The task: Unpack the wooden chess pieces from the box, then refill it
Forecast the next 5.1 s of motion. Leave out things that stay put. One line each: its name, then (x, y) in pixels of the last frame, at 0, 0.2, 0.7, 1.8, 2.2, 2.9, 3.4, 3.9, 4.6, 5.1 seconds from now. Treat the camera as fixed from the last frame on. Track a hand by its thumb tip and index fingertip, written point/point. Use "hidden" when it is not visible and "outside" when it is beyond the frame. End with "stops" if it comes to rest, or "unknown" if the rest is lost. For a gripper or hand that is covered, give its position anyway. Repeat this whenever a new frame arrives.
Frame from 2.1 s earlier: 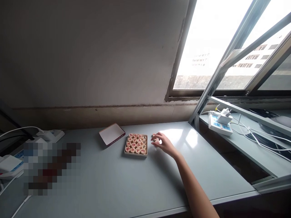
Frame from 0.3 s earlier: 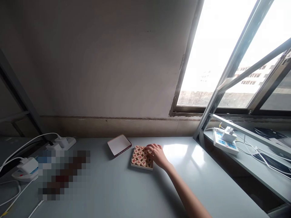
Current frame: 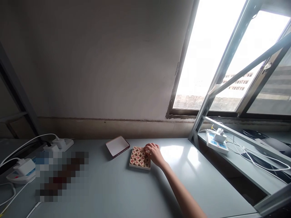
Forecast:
round wooden chess piece: (147, 151) (150, 149) (156, 151) hidden hidden hidden hidden hidden hidden hidden
right hand: (146, 151)/(144, 149) (150, 149)/(151, 148) (156, 149)/(155, 148) (154, 153)/(155, 151) (153, 153)/(151, 150) (154, 154)/(153, 152) (147, 158)/(144, 155) (148, 157)/(147, 155) (150, 160)/(147, 157) (145, 164)/(144, 161)

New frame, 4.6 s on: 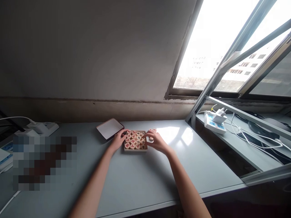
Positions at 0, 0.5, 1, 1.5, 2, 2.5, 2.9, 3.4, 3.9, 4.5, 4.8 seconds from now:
square chess box: (136, 141) (135, 142) (136, 142) (135, 143) (136, 144) (138, 152) stops
round wooden chess piece: hidden (139, 145) (153, 141) (158, 142) (163, 142) (169, 143) stops
round wooden chess piece: hidden hidden hidden hidden hidden (138, 140) (159, 131) (160, 130) (160, 130) hidden hidden
round wooden chess piece: hidden hidden hidden hidden hidden hidden hidden (137, 145) (138, 143) (158, 133) (158, 133)
left hand: (126, 135)/(129, 131) (126, 136)/(129, 131) (126, 137)/(127, 130) (125, 137)/(127, 130) (126, 138)/(128, 131) (129, 143)/(133, 135) stops
right hand: (146, 143)/(142, 141) (140, 147)/(139, 145) (153, 145)/(152, 140) (147, 137)/(145, 129) (158, 134)/(156, 129) (138, 142)/(135, 138) (158, 132)/(155, 129) (139, 145)/(134, 142) (139, 145)/(139, 141) (142, 147)/(137, 143) (140, 155)/(133, 151)

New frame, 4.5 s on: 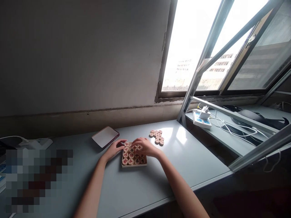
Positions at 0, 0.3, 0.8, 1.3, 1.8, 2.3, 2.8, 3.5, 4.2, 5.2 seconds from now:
round wooden chess piece: hidden (132, 154) (147, 140) (147, 139) hidden hidden hidden hidden hidden hidden
round wooden chess piece: hidden hidden hidden hidden hidden (130, 160) (141, 145) (152, 141) hidden hidden
round wooden chess piece: hidden hidden hidden hidden hidden hidden hidden hidden (128, 146) (142, 137)
right hand: (137, 149)/(133, 146) (136, 157)/(129, 154) (147, 140)/(148, 138) (147, 138)/(145, 138) (151, 137)/(151, 140) (134, 161)/(129, 157) (141, 148)/(141, 144) (152, 140)/(151, 140) (128, 147)/(128, 144) (144, 136)/(142, 132)

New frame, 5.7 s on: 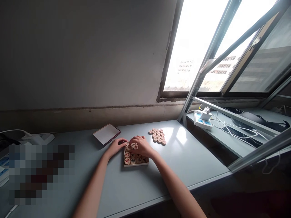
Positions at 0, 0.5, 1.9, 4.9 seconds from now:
round wooden chess piece: (131, 145) (151, 134) hidden hidden
left hand: (128, 142)/(129, 142) (127, 143)/(129, 142) (122, 138)/(122, 141) (124, 143)/(126, 143)
right hand: (131, 149)/(130, 145) (151, 134)/(150, 133) (151, 136)/(149, 136) unknown

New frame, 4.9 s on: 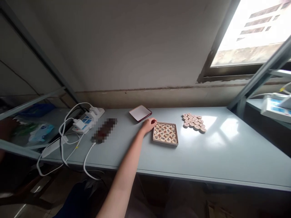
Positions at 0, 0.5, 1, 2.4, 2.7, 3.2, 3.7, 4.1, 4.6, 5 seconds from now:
square chess box: (165, 134) (165, 134) (165, 134) (160, 128) stops
round wooden chess piece: hidden hidden hidden hidden hidden hidden (169, 125) (182, 117) hidden hidden
left hand: (156, 123)/(158, 123) (156, 123)/(157, 123) (154, 121)/(155, 122) (150, 119)/(153, 120) stops

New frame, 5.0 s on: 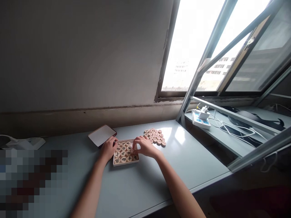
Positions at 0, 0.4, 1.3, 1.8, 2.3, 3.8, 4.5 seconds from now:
round wooden chess piece: (135, 152) (147, 139) hidden hidden hidden hidden hidden
round wooden chess piece: (135, 157) (135, 157) (135, 157) (135, 157) (135, 157) (141, 144) hidden
right hand: (133, 152)/(134, 149) (146, 137)/(146, 137) unknown

